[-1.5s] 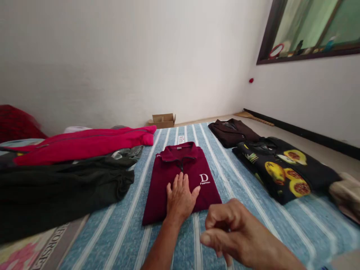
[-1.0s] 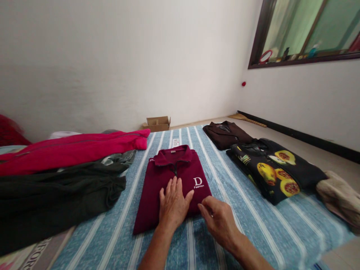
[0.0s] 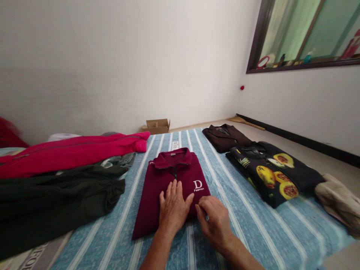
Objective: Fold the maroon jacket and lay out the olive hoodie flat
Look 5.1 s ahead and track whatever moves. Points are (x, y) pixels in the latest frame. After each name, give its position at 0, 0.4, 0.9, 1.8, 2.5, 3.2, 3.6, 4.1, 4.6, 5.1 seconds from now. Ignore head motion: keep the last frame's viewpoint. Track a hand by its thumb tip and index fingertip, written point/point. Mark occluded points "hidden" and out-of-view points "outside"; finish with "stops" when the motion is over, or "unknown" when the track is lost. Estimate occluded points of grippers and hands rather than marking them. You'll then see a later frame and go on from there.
left hand: (190, 195)/(180, 183) (183, 197)/(180, 184) (187, 197)/(180, 183) (182, 192)/(180, 182) (182, 185)/(179, 176) unknown
right hand: (201, 206)/(197, 212) (180, 194)/(185, 177) (184, 186)/(190, 175) unknown

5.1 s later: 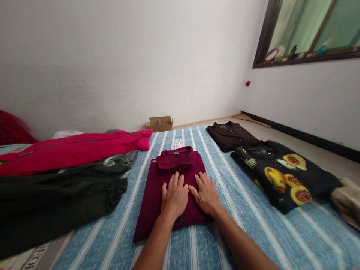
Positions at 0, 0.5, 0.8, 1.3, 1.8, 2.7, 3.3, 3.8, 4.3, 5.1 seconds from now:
left hand: (185, 186)/(182, 176) (185, 186)/(183, 176) (185, 186)/(183, 177) (185, 186)/(182, 177) (185, 186)/(182, 177) (185, 186)/(181, 177) (185, 186)/(182, 176) (186, 185)/(182, 176) (186, 186)/(182, 177) (151, 183)/(149, 183)

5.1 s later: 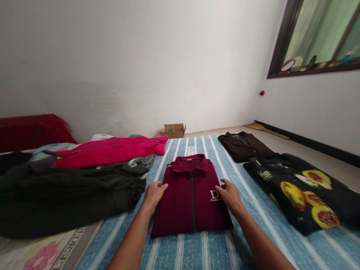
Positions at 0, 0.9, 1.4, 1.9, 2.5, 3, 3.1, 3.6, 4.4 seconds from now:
maroon zip jacket: (191, 195) (190, 186) (192, 177) (227, 148) (247, 131) (247, 140) stops
left hand: (167, 184)/(166, 184) (173, 178)/(170, 177) (174, 170)/(171, 166) (207, 140)/(203, 137) (232, 128)/(229, 129) (235, 139)/(231, 139) (235, 139)/(231, 139) (237, 139)/(235, 141) (239, 148)/(239, 151)
right hand: (216, 186)/(220, 179) (210, 182)/(208, 178) (212, 172)/(207, 164) (240, 138)/(234, 132) (257, 127)/(256, 126) (258, 136)/(261, 139) (258, 135)/(262, 137) (239, 137)/(242, 135) (240, 140)/(242, 139)

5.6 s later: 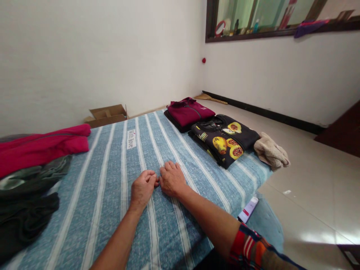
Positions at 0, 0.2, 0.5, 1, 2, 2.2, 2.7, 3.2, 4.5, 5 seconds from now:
left hand: (157, 175)/(156, 174) (157, 175)/(156, 174) (157, 176)/(156, 175) (155, 178)/(155, 177) (148, 179)/(152, 174) (149, 180)/(152, 175) (148, 179)/(152, 175) (150, 185)/(155, 177) stops
right hand: (160, 177)/(161, 173) (160, 177)/(161, 174) (160, 177)/(162, 174) (158, 179)/(159, 176) (151, 170)/(151, 170) (152, 169)/(151, 170) (152, 168)/(151, 171) (154, 171)/(153, 174) stops

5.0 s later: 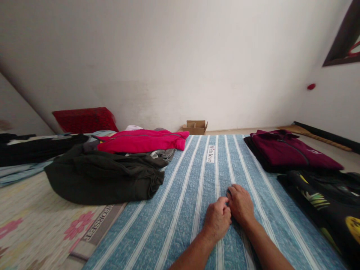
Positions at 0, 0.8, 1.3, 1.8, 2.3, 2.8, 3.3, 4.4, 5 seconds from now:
left hand: (227, 209)/(232, 203) (227, 209)/(231, 201) (227, 204)/(231, 199) (226, 204)/(231, 199) (227, 204)/(231, 198) (227, 204)/(231, 198) (227, 204)/(231, 198) (226, 207)/(232, 201) (185, 171)/(182, 168)

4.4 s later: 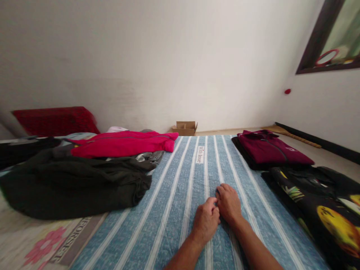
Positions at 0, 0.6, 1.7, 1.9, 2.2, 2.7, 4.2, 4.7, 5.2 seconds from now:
olive hoodie: (78, 186) (78, 186) (78, 186) (78, 186) (78, 186) (77, 197) hidden (172, 249) (172, 249)
left hand: (216, 209)/(221, 202) (174, 174)/(171, 171) (113, 155)/(111, 156) (114, 160)/(105, 153) (75, 183)/(50, 174) (35, 189)/(22, 192) unknown
right hand: (219, 192)/(217, 195) (219, 197)/(217, 194) (219, 199)/(218, 195) (219, 198)/(218, 196) (219, 199)/(218, 196) (219, 199)/(217, 198) (219, 195)/(217, 195) (219, 195)/(218, 195) (217, 190)/(216, 189)

